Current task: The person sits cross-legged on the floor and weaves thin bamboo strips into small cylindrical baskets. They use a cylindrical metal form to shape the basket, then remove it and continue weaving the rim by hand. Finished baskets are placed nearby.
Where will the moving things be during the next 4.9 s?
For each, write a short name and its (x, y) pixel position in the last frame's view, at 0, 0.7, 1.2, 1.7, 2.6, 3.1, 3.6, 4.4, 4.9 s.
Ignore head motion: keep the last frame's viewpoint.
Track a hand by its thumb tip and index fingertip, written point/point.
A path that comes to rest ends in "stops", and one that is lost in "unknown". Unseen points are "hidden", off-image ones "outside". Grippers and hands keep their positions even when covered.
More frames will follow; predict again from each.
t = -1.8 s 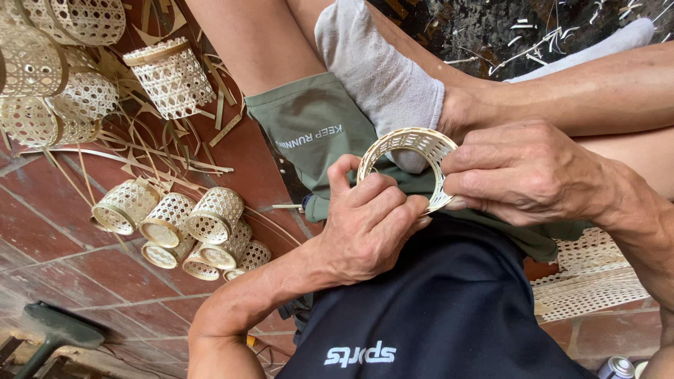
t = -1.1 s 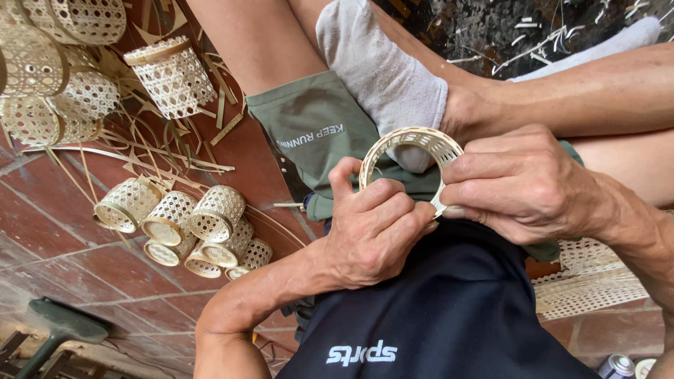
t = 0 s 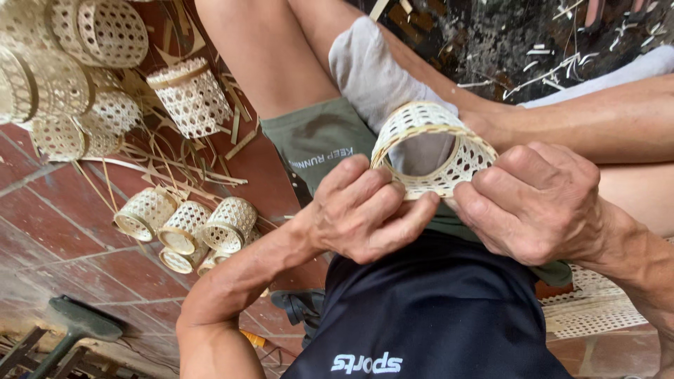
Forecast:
small woven bamboo basket: (430, 153) (423, 146) (422, 145) (421, 148) (414, 151) (418, 147) (418, 149) (431, 148) (430, 165)
left hand: (408, 205)/(434, 192) (406, 197)/(420, 181) (412, 195)/(425, 167) (417, 192)/(414, 178) (404, 204)/(421, 179) (420, 201)/(432, 189) (431, 199)/(438, 190) (431, 200)/(445, 188) (424, 210)/(442, 189)
right hand: (461, 189)/(465, 182) (460, 189)/(465, 180) (455, 186)/(465, 177) (469, 197)/(456, 174) (468, 211)/(456, 191) (471, 210)/(460, 185) (460, 199)/(470, 181) (449, 197)/(457, 163) (426, 142)/(432, 128)

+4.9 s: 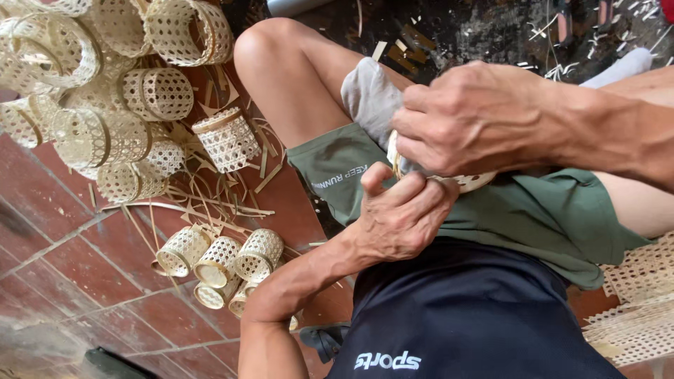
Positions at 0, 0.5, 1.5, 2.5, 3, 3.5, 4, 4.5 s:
small woven bamboo basket: (437, 168) (449, 178) (430, 156) (430, 160) (426, 159) (414, 143) (404, 149) (407, 153)
left hand: (438, 212)/(451, 190) (430, 217)/(448, 195) (435, 199)/(440, 188) (432, 208)/(444, 197) (436, 209)/(444, 201) (424, 194)/(430, 180) (434, 189)/(412, 187) (424, 200)/(400, 185)
right hand: (431, 148)/(434, 135) (419, 155)/(422, 140) (475, 158)/(462, 114) (475, 205)/(460, 187) (490, 207)/(481, 194) (475, 175)/(453, 150) (447, 179)/(438, 166) (456, 184)/(452, 166)

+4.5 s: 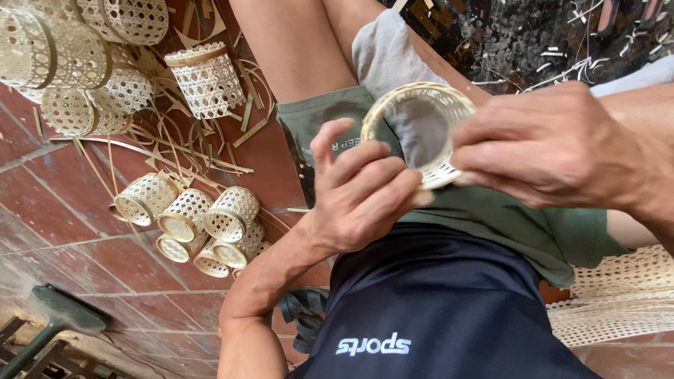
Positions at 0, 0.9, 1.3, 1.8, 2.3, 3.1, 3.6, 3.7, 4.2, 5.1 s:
small woven bamboo basket: (419, 135) outside (526, 14) (524, 28) (510, 50) (527, 81) (524, 87) (524, 86) (531, 87) (525, 90)
left hand: (428, 190)/(407, 171) outside outside outside (514, 5)/(496, 8) (514, 58)/(508, 52) (516, 57)/(504, 61) (518, 56)/(505, 60) (516, 60)/(501, 62) (505, 74)/(508, 60)
right hand: (464, 177)/(466, 157) (544, 66)/(558, 44) outside outside (549, 0)/(561, 13) (559, 63)/(571, 50) (545, 52)/(571, 69) (544, 49)/(572, 67) (554, 52)/(570, 59) (557, 79)/(560, 70)

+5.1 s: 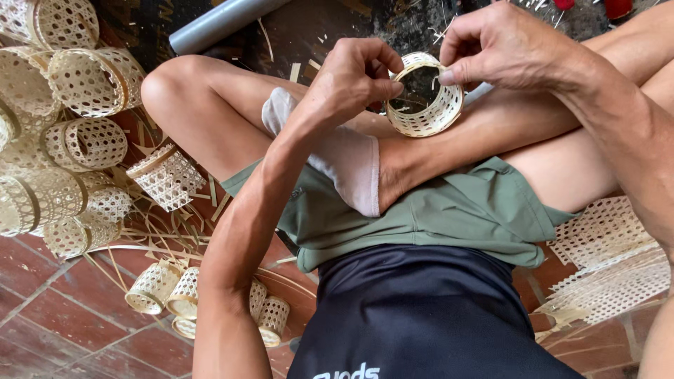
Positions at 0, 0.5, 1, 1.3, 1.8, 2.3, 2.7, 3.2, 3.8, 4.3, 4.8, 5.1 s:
small woven bamboo basket: (423, 95) (419, 97) (415, 63) (418, 72) (411, 67) (406, 79) (407, 90) (404, 84) (413, 86) (420, 74) (377, 142) (346, 138)
left hand: (398, 89)/(397, 76) (393, 96)/(404, 60) (392, 78)/(399, 34) (392, 79)/(397, 41) (390, 67)/(369, 57) (390, 51)/(381, 52) (392, 60)/(384, 62) (376, 62)/(372, 31) (393, 68)/(389, 61) (385, 77)/(388, 41) (347, 181)/(333, 133) (302, 161)/(298, 127)
right hand: (446, 78)/(447, 69) (453, 89)/(454, 78) (442, 44)/(449, 31) (442, 48)/(452, 43) (433, 34)/(436, 19) (423, 43)/(425, 39) (416, 46)/(431, 55) (453, 50)/(450, 38) (427, 55)/(437, 51) (449, 54)/(455, 40) (424, 100)/(420, 86) (379, 143)/(374, 105)

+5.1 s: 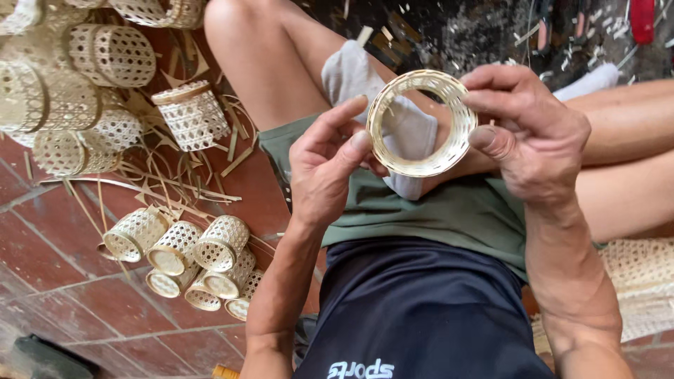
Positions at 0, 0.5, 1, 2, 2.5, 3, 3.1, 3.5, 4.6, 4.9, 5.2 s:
small woven bamboo basket: (422, 123) (405, 80) (452, 114) (424, 159) (447, 178) (458, 171) (428, 145) (434, 159) (430, 144) (433, 167) (440, 187)
left hand: (363, 137)/(364, 102) (356, 106)/(338, 50) (434, 171)/(413, 92) (368, 155)/(430, 87) (355, 146)/(463, 110) (397, 159)/(443, 137) (436, 195)/(422, 115) (458, 193)/(455, 132) (435, 184)/(432, 124) (446, 214)/(447, 163) (444, 236)/(444, 177)
right hand: (467, 134)/(469, 96) (447, 51)/(455, 28) (504, 129)/(504, 84) (481, 177)/(501, 148) (503, 190)/(540, 153) (531, 164)/(536, 137) (523, 163)/(521, 136) (437, 199)/(422, 167) (472, 157)/(473, 138) (484, 177)/(484, 159) (491, 199)/(494, 181)

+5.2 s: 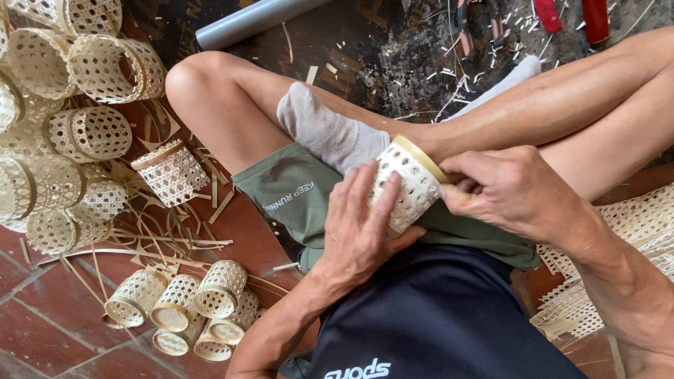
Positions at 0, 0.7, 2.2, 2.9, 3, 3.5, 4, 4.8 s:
small woven bamboo basket: (400, 186) (382, 169) (397, 62) (399, 54) (402, 54) (407, 59) (412, 63) (415, 54)
left hand: (418, 231)/(398, 177) (391, 201)/(374, 181) (361, 72)/(359, 53) (378, 39)/(373, 23) (381, 41)/(371, 22) (385, 52)/(383, 27) (397, 33)/(385, 37) (380, 47)/(380, 42)
right hand: (447, 187)/(444, 171) (431, 178)/(434, 169) (454, 64)/(448, 60) (444, 3)/(440, 6) (448, 8)/(446, 7) (426, 28)/(426, 20) (415, 31)/(433, 31) (451, 24)/(443, 30)

